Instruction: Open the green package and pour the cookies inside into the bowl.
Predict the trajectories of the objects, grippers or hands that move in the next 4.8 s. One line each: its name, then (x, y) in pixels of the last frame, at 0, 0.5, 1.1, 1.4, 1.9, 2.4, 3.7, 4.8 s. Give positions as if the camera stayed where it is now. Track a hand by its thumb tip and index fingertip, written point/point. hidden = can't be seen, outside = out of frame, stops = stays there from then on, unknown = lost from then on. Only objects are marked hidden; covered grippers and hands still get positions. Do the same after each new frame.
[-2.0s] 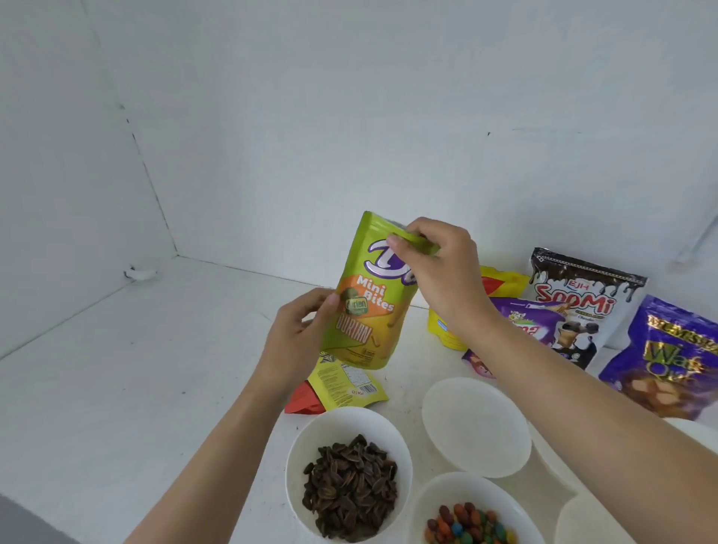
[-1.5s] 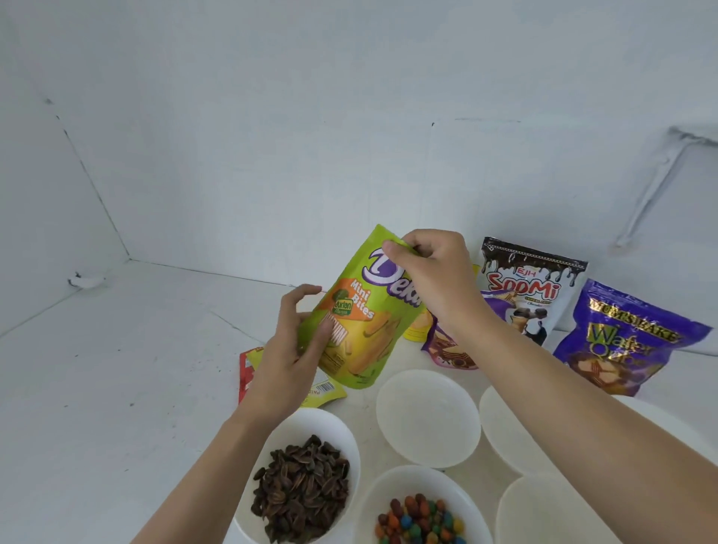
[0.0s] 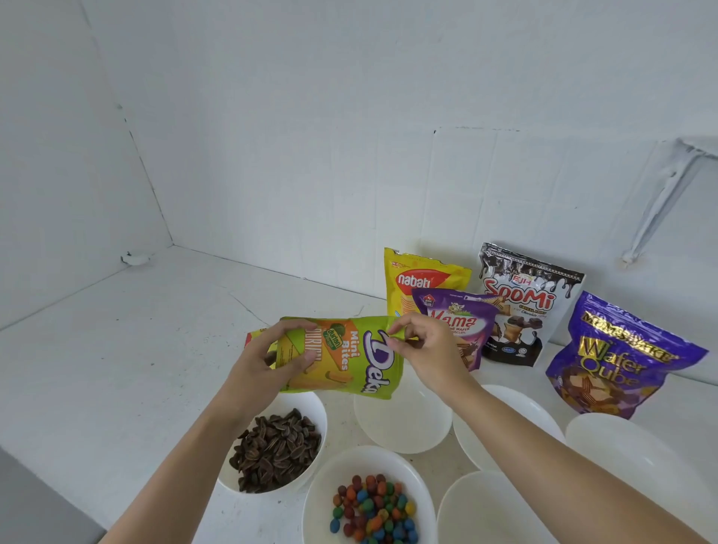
green Deka cookie pouch: (337, 354) (353, 359) (365, 345) (370, 328) (377, 337) (387, 327) (378, 331) (338, 361)
left hand: (312, 353)/(313, 328) (333, 348)/(336, 324) (349, 340)/(352, 301) (354, 319)/(353, 282) (360, 325)/(366, 288) (376, 313)/(387, 274) (356, 310)/(378, 283) (321, 367)/(325, 358)
right hand: (386, 339)/(389, 335) (394, 357)/(395, 351) (400, 360)/(407, 349) (407, 348)/(415, 339) (405, 364)/(416, 350) (407, 360)/(420, 346) (403, 341)/(423, 332) (386, 317)/(374, 308)

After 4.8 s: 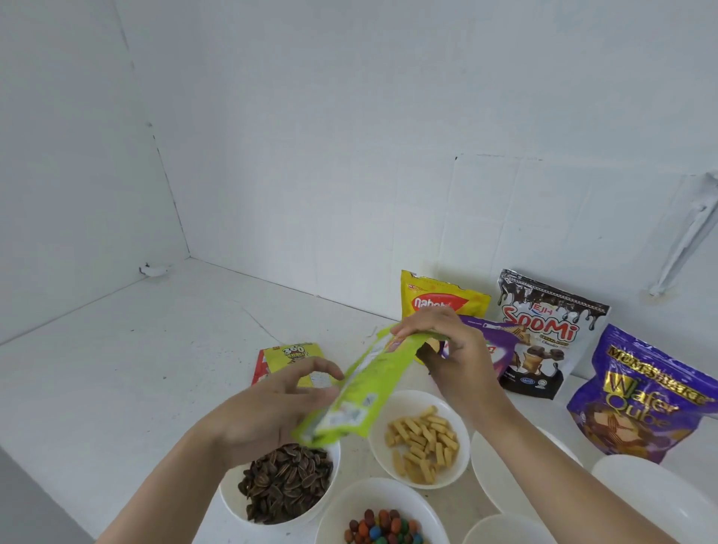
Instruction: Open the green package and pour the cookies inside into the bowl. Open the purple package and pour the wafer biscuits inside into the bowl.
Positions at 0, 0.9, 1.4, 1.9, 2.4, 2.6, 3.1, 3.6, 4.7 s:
green Deka cookie pouch: (359, 389) (197, 351) (208, 395) (223, 395) stops
purple Mama wafer pouch: (488, 348) (488, 348) (488, 348) (488, 348) (488, 348) (471, 358) (426, 316) (229, 328) (159, 442)
left hand: (342, 395)/(344, 384) (180, 374)/(164, 335) (194, 416)/(179, 384) (266, 351)/(266, 350) (435, 331)/(436, 325) (453, 339)/(455, 331) (386, 284)/(408, 283) (172, 288)/(186, 277) (95, 401)/(92, 389)
right hand: (408, 345)/(397, 335) (229, 365)/(230, 339) (238, 393)/(239, 381) (305, 328)/(300, 326) (489, 336)/(487, 331) (500, 348)/(497, 335) (470, 296)/(461, 293) (274, 290)/(274, 282) (141, 398)/(129, 381)

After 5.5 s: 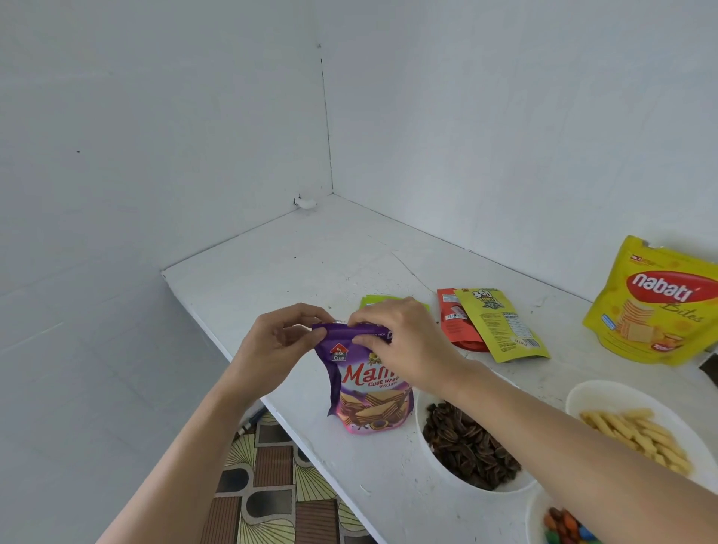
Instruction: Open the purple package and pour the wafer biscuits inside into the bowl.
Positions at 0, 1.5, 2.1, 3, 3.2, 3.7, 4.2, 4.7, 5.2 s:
purple Mama wafer pouch: (369, 379) (376, 393) (375, 393) (384, 386) (381, 389) (376, 395) (359, 364) (402, 340) (546, 358)
left hand: (319, 330)/(328, 324) (345, 360)/(356, 351) (349, 357)/(363, 351) (375, 336)/(388, 337) (368, 330)/(380, 338) (383, 353)/(395, 346) (370, 310)/(373, 310) (378, 266)/(407, 266) (501, 231)/(543, 229)
right hand: (352, 336)/(349, 326) (353, 352)/(364, 349) (356, 353)/(372, 349) (384, 338)/(395, 333) (393, 353)/(405, 351) (388, 360)/(391, 356) (386, 367)/(386, 366) (414, 308)/(416, 309) (581, 281)/(587, 288)

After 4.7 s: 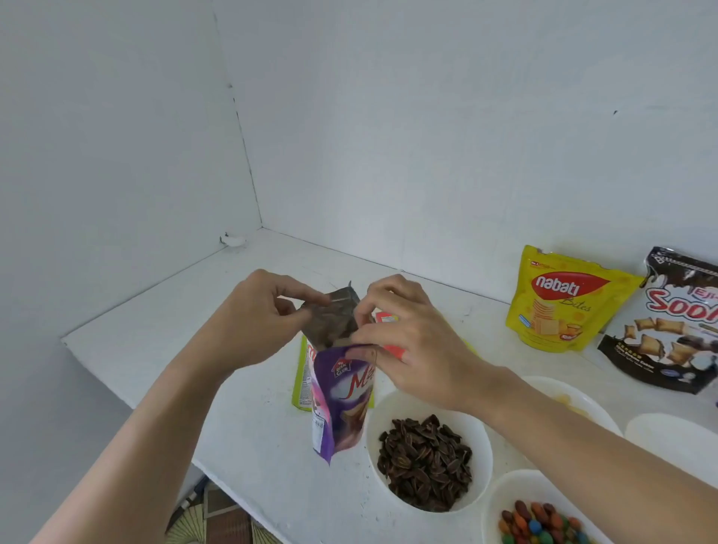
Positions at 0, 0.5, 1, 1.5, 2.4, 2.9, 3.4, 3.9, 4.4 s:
purple Mama wafer pouch: (340, 379) (473, 377) outside outside outside outside outside outside outside
left hand: (307, 307)/(335, 303) (415, 262)/(448, 258) (709, 415)/(695, 430) outside outside outside outside outside outside
right hand: (346, 346)/(349, 346) (484, 303)/(491, 307) outside outside outside outside outside outside outside

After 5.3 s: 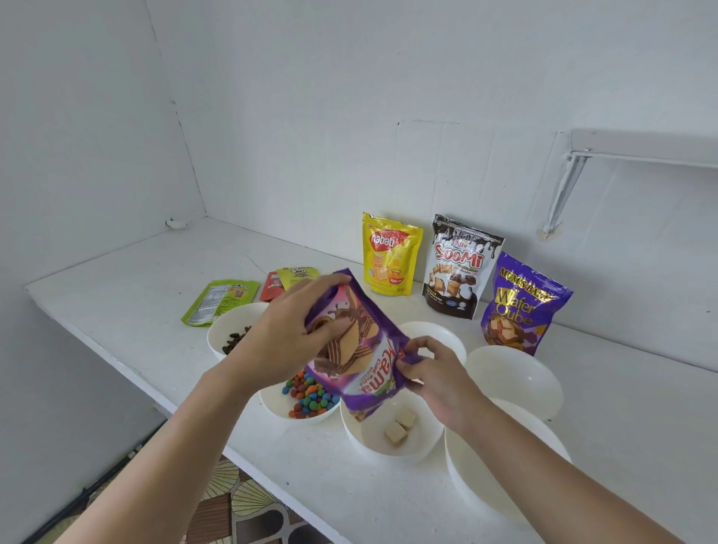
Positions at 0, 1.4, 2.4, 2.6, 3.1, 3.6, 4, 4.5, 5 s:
purple Mama wafer pouch: (357, 345) (363, 311) (363, 345) (362, 348) (375, 342) (391, 297) (403, 302) (398, 295) (408, 312)
left hand: (342, 313)/(347, 278) (334, 274)/(341, 250) (337, 297)/(347, 277) (338, 299)/(343, 278) (357, 341)/(346, 318) (377, 304)/(368, 280) (384, 329)/(379, 293) (379, 326)/(379, 291) (384, 346)/(390, 287)
right hand: (396, 368)/(404, 353) (405, 343)/(414, 338) (396, 376)/(406, 365) (397, 376)/(405, 367) (406, 374)/(410, 367) (409, 334)/(412, 318) (413, 364)/(419, 346) (412, 344)/(414, 334) (412, 358)/(414, 342)

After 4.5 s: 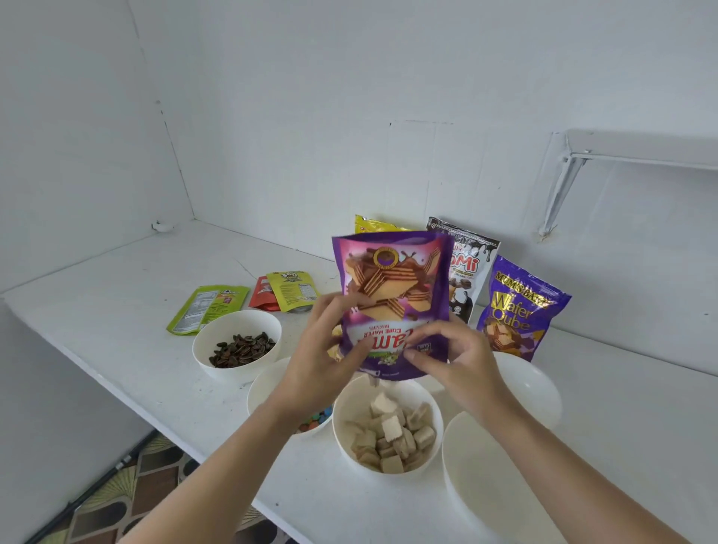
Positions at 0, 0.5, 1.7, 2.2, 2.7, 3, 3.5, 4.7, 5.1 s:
purple Mama wafer pouch: (392, 304) (402, 322) (388, 347) (380, 352) (378, 338) (344, 298) (238, 206) (205, 306) (205, 306)
left hand: (372, 338)/(372, 301) (377, 359)/(383, 297) (379, 313)/(368, 311) (371, 302)/(333, 301) (344, 290)/(337, 276) (296, 245)/(298, 254) (196, 224)/(193, 209) (275, 239)/(276, 237) (351, 236)/(355, 229)
right hand: (407, 356)/(409, 345) (407, 370)/(409, 354) (416, 320)/(424, 293) (417, 303)/(423, 308) (416, 293)/(422, 272) (375, 242)/(376, 247) (273, 233)/(257, 211) (316, 235)/(315, 235) (392, 237)/(392, 235)

